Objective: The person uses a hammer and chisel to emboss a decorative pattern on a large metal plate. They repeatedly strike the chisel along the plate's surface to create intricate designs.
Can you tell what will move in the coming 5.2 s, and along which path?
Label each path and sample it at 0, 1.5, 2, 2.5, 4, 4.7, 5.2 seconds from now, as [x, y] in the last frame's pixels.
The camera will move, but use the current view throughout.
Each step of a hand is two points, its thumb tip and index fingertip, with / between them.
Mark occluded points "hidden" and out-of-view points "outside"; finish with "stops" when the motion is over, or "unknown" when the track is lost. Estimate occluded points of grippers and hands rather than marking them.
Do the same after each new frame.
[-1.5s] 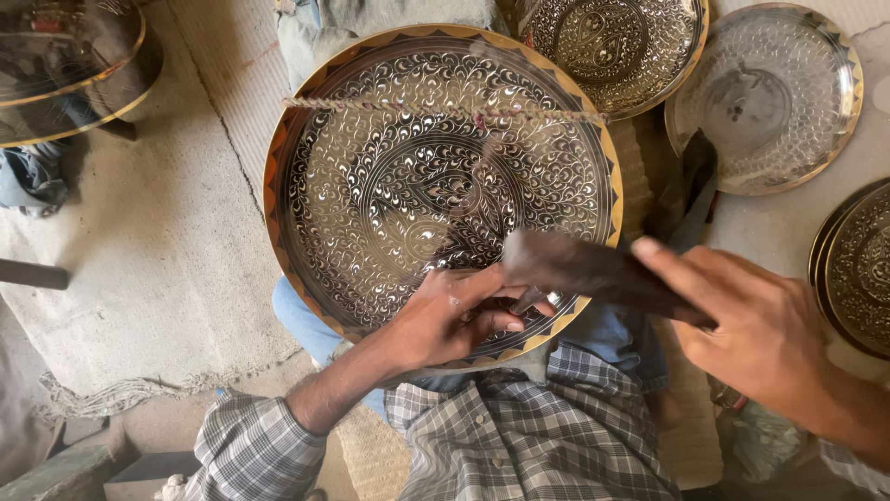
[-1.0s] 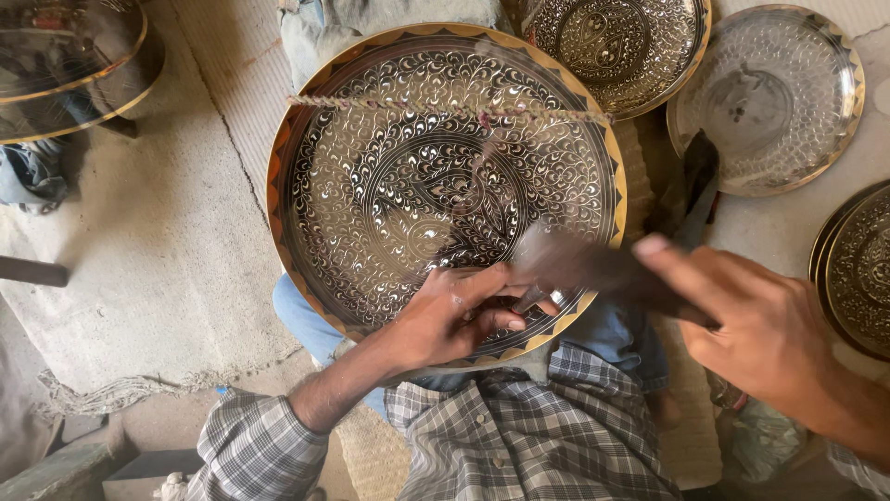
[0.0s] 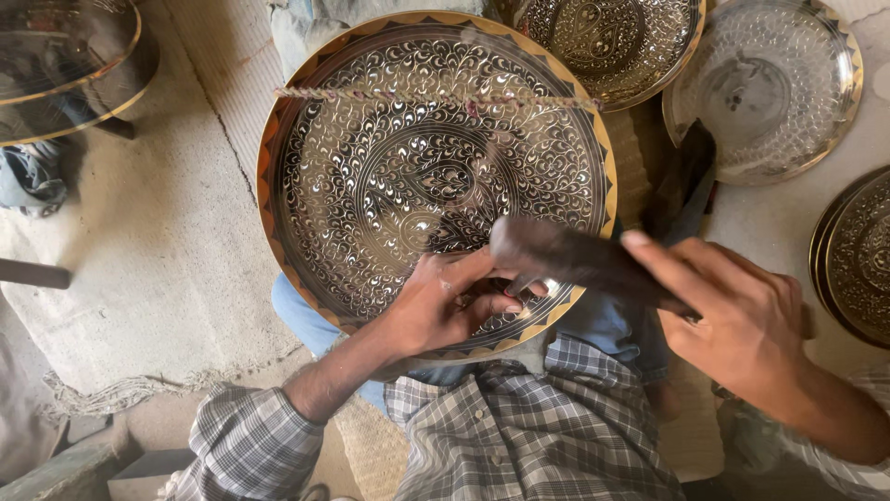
dark wooden mallet: [595, 263] [610, 254] [676, 244] [725, 239] [660, 197] [631, 224] [765, 181]
small metal chisel: [519, 284] [521, 283] [492, 247] [520, 269] [519, 275] [511, 268] [520, 267]
left hand: [505, 307]/[523, 275] [516, 302]/[538, 265] [496, 271]/[498, 229] [514, 292]/[526, 248] [509, 302]/[527, 250] [507, 294]/[523, 252] [509, 291]/[521, 244]
right hand: [659, 301]/[650, 234] [667, 291]/[673, 206] [638, 296]/[685, 227] [640, 304]/[666, 274] [656, 284]/[653, 196] [663, 275]/[662, 193] [666, 262]/[752, 181]

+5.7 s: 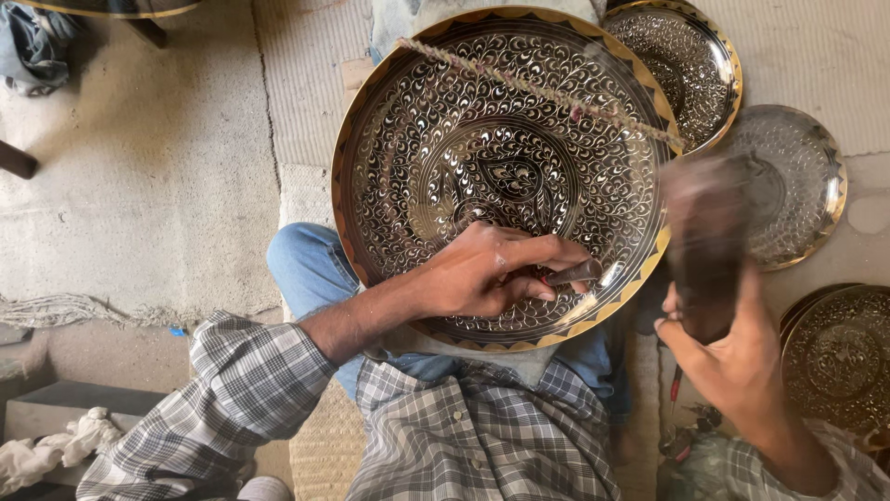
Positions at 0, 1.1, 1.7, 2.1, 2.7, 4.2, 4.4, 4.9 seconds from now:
dark wooden mallet: [706, 248] [655, 268] [664, 259] [805, 292] [714, 262] [729, 308] [688, 300] [722, 282]
small metal chisel: [573, 274] [573, 277] [571, 248] [580, 281] [582, 284] [596, 260] [596, 284] [591, 285]
left hand: [554, 294]/[588, 253] [554, 296]/[591, 253] [561, 272]/[586, 227] [565, 295]/[606, 265] [559, 296]/[601, 268] [576, 288]/[608, 243] [576, 300]/[619, 277] [566, 302]/[610, 278]
right hand: [662, 317]/[706, 248] [681, 319]/[710, 235] [681, 320]/[715, 248] [670, 327]/[727, 291] [667, 331]/[693, 274] [630, 330]/[689, 298] [609, 331]/[660, 307] [664, 336]/[723, 292]

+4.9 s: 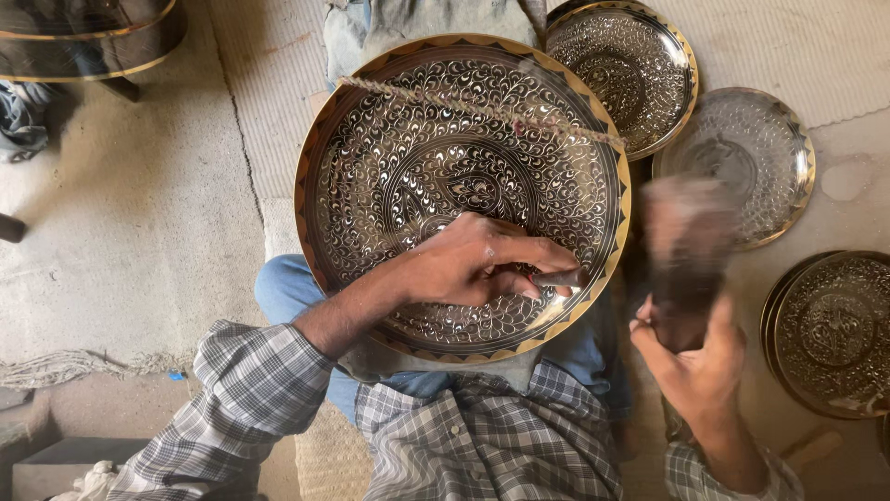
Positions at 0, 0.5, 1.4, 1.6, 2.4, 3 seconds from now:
dark wooden mallet: [687, 262] [617, 274] [673, 266] [637, 273] [643, 301] [620, 228]
small metal chisel: [559, 278] [556, 279] [562, 280] [563, 279] [516, 228] [505, 237]
left hand: [538, 297]/[575, 269] [533, 289]/[570, 270] [540, 289]/[584, 269] [535, 288]/[577, 260] [523, 255]/[518, 214] [515, 256]/[505, 223]
right hand: [641, 320]/[689, 271] [651, 319]/[670, 259] [666, 315]/[701, 246] [668, 313]/[709, 245] [575, 326]/[591, 316] [653, 284]/[685, 207]

